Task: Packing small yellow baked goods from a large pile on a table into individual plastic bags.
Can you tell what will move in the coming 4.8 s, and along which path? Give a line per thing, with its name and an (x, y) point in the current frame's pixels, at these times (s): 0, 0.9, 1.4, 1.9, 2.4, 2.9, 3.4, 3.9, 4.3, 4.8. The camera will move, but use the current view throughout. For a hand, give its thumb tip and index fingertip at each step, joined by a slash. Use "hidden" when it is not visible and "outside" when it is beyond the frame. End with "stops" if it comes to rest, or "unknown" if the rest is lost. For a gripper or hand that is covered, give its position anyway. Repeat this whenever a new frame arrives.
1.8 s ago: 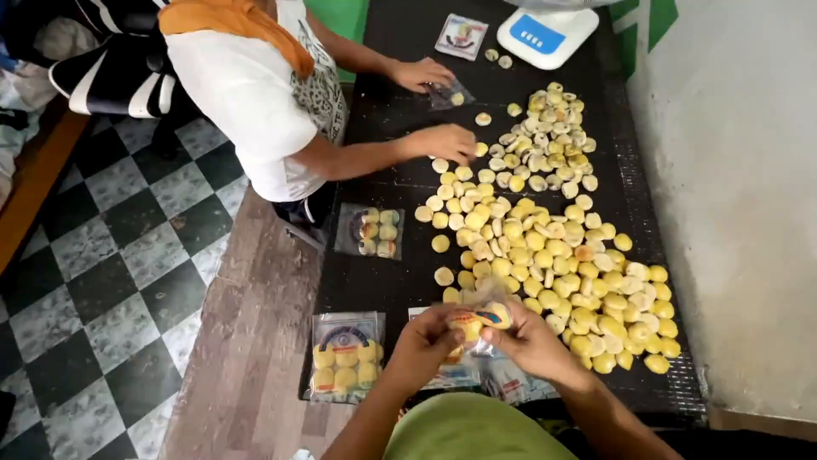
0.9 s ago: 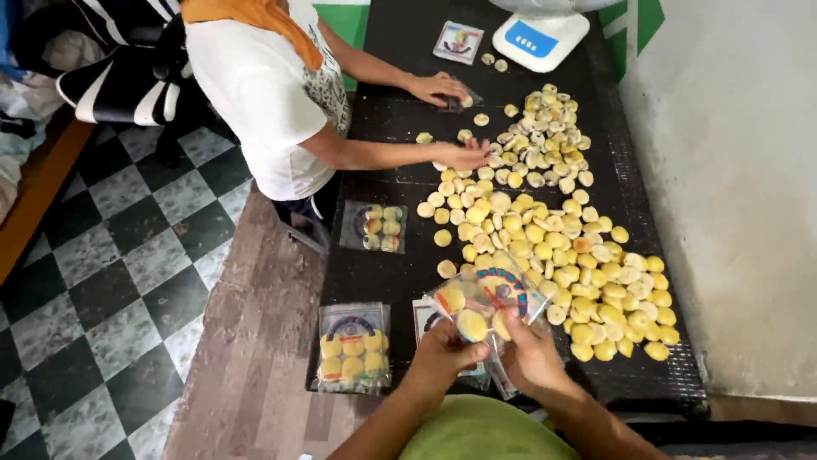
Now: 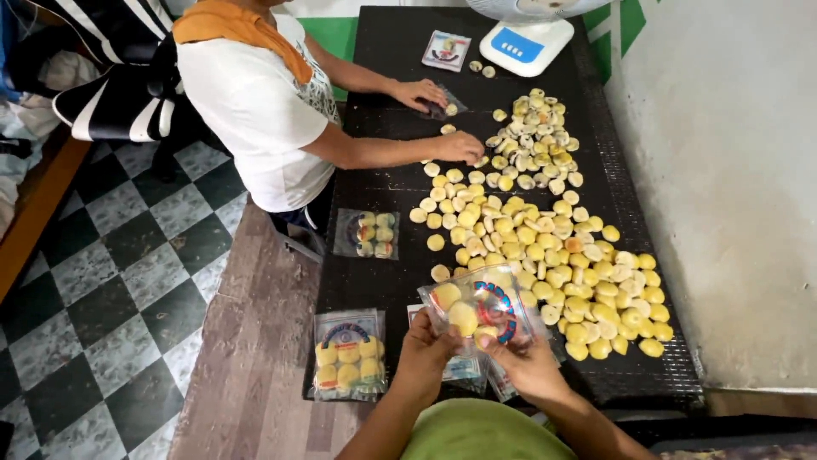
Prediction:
clear printed bag of yellow cookies: (477, 310) (488, 330) (500, 333) (496, 338) (486, 335) (474, 333) (486, 354) (477, 354) (487, 362) (487, 348)
left hand: (458, 328)/(451, 307) (471, 351)/(470, 322) (482, 340)/(481, 346) (478, 341)/(477, 335) (488, 357)/(481, 332) (474, 355)/(465, 332) (468, 354)/(465, 355) (468, 351)/(468, 344) (474, 357)/(473, 358) (482, 338)/(475, 340)
right hand: (483, 341)/(498, 297) (486, 364)/(480, 339) (499, 352)/(493, 334) (505, 345)/(497, 331) (495, 348)/(491, 338) (486, 345)/(480, 335) (489, 345)/(477, 344) (498, 354)/(490, 357) (565, 342)/(561, 325) (575, 347)/(585, 330)

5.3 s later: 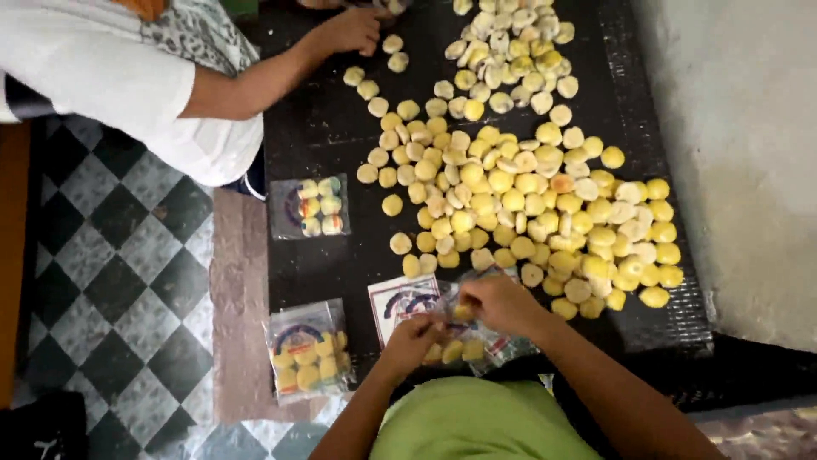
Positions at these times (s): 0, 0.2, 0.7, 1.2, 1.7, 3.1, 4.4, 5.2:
round yellow cookie: hidden hidden (557, 263) (473, 299) hidden hidden hidden hidden
left hand: (445, 324)/(448, 323) (442, 317)/(447, 314) (444, 308)/(458, 304) (445, 306)/(459, 299) (437, 306)/(449, 302) (441, 328)/(440, 303) (422, 317)/(427, 317) (433, 325)/(427, 317)
right hand: (467, 307)/(464, 300) (458, 331)/(461, 330) (562, 275)/(573, 256) (478, 301)/(474, 291) (490, 296)/(486, 285) (447, 311)/(444, 306) (454, 334)/(449, 318) (462, 323)/(471, 315)

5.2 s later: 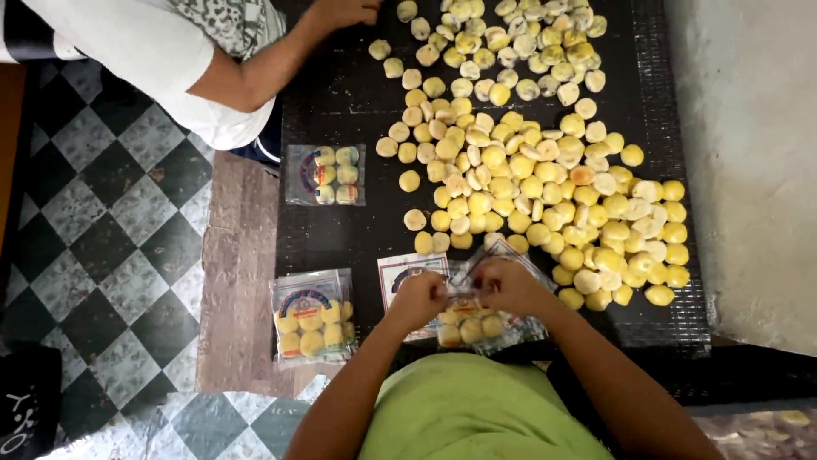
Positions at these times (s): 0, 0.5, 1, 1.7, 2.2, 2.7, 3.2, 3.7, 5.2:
clear printed bag of yellow cookies: (467, 319) (454, 315) (315, 352) (282, 369) (375, 342) (455, 330) (461, 323) (429, 330) (438, 311)
left hand: (444, 304)/(438, 296) (441, 299)/(431, 299) (295, 360)/(296, 338) (265, 383)/(262, 345) (366, 353)/(361, 323) (454, 319)/(450, 300) (457, 321)/(452, 295) (418, 304)/(415, 297) (427, 339)/(432, 334)
right hand: (479, 302)/(488, 295) (475, 292)/(472, 291) (324, 317)/(327, 325) (296, 392)/(297, 344) (367, 383)/(376, 340) (447, 349)/(457, 313) (449, 333)/(454, 299) (437, 333)/(434, 304) (442, 340)/(442, 342)

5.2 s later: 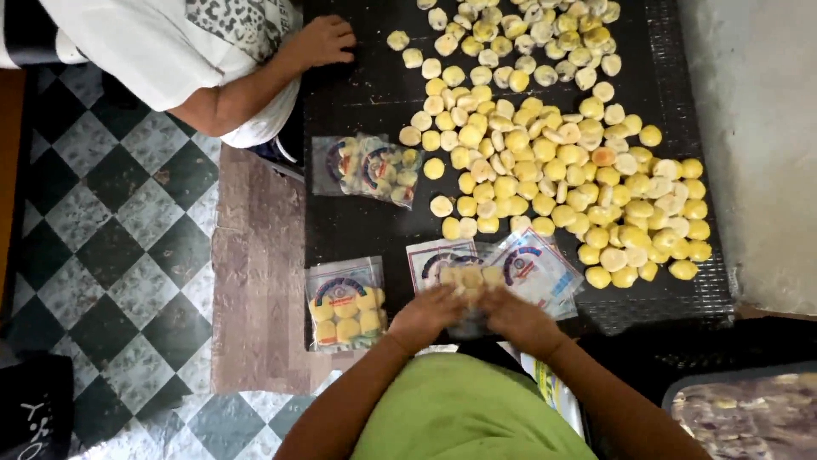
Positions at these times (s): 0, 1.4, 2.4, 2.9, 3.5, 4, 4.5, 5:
clear printed bag of yellow cookies: (470, 289) (353, 303) (339, 301) (348, 307) outside outside outside outside
stacked clear bag of yellow cookies: (346, 304) (346, 304) (346, 304) (346, 312) outside outside outside outside
left hand: (460, 317)/(463, 312) (324, 284)/(320, 285) (344, 287)/(344, 267) (334, 288)/(330, 285) outside outside outside outside
right hand: (477, 316)/(476, 318) (374, 283)/(390, 286) (322, 329)/(322, 289) (350, 334)/(377, 297) outside outside outside outside

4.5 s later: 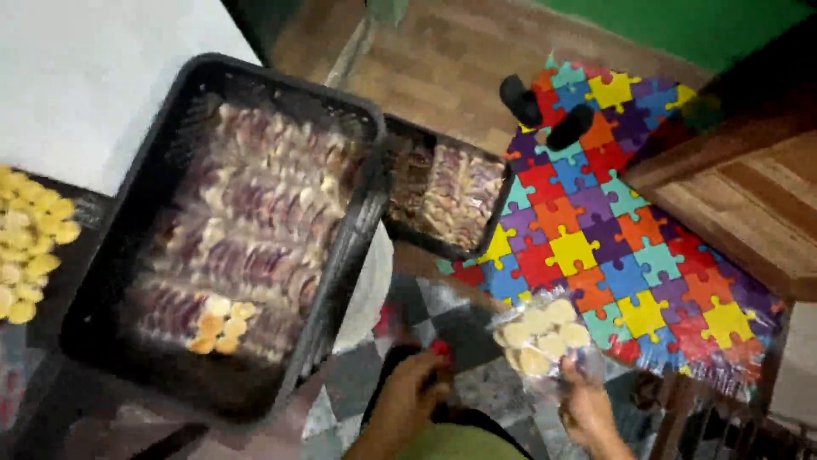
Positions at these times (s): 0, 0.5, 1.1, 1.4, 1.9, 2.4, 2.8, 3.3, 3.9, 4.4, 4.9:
clear printed bag of yellow cookies: (544, 337) (492, 191) (406, 146) (412, 143) (447, 149) (399, 172) (396, 217) (387, 209) (391, 207) hidden hidden
stacked clear bag of yellow cookies: (544, 340) (492, 194) (406, 146) (412, 144) (448, 150) (399, 173) (397, 218) (388, 211) (392, 208) hidden hidden
left hand: (443, 386)/(446, 359) (453, 200)/(444, 195) (410, 170)/(402, 183) (403, 208)/(388, 213) (404, 208)/(399, 208) (410, 193)/(407, 198) (424, 199)/(420, 201) (388, 190)/(380, 200) (376, 187)/(387, 202) (380, 180)/(375, 200) (376, 211)/(373, 217)
right hand: (563, 356)/(560, 369) (510, 183)/(511, 195) (417, 141)/(422, 143) (428, 133)/(433, 137) (452, 137)/(460, 140) (401, 158)/(415, 165) (404, 203)/(405, 208) (403, 218)/(404, 222) (399, 211)/(393, 208) (398, 217)/(396, 217) (403, 216)/(399, 214)

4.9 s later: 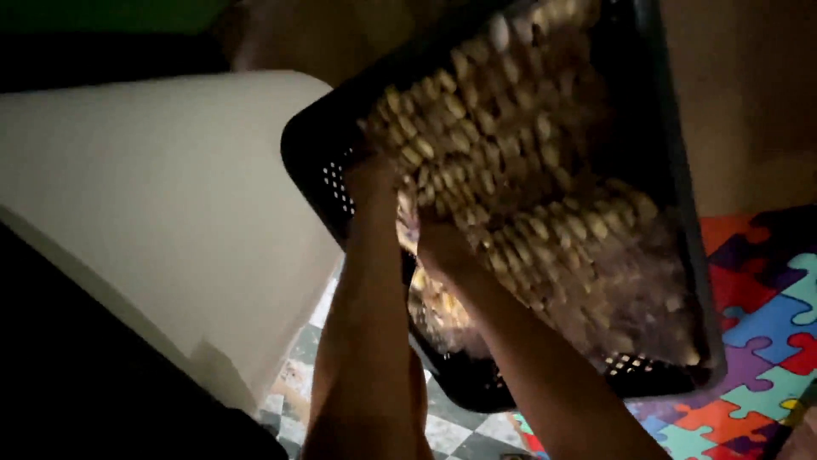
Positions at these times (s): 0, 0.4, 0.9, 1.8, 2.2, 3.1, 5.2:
left hand: (394, 155)/(381, 158) (373, 113)/(373, 116) (387, 194)/(393, 207) (434, 217)/(411, 209) (445, 189)/(397, 194) (437, 351)/(397, 315) unknown
right hand: (424, 233)/(426, 209) (413, 239)/(420, 236) (401, 221)/(414, 186) (455, 214)/(468, 224) (455, 223)/(461, 236) (578, 386)/(574, 343) outside

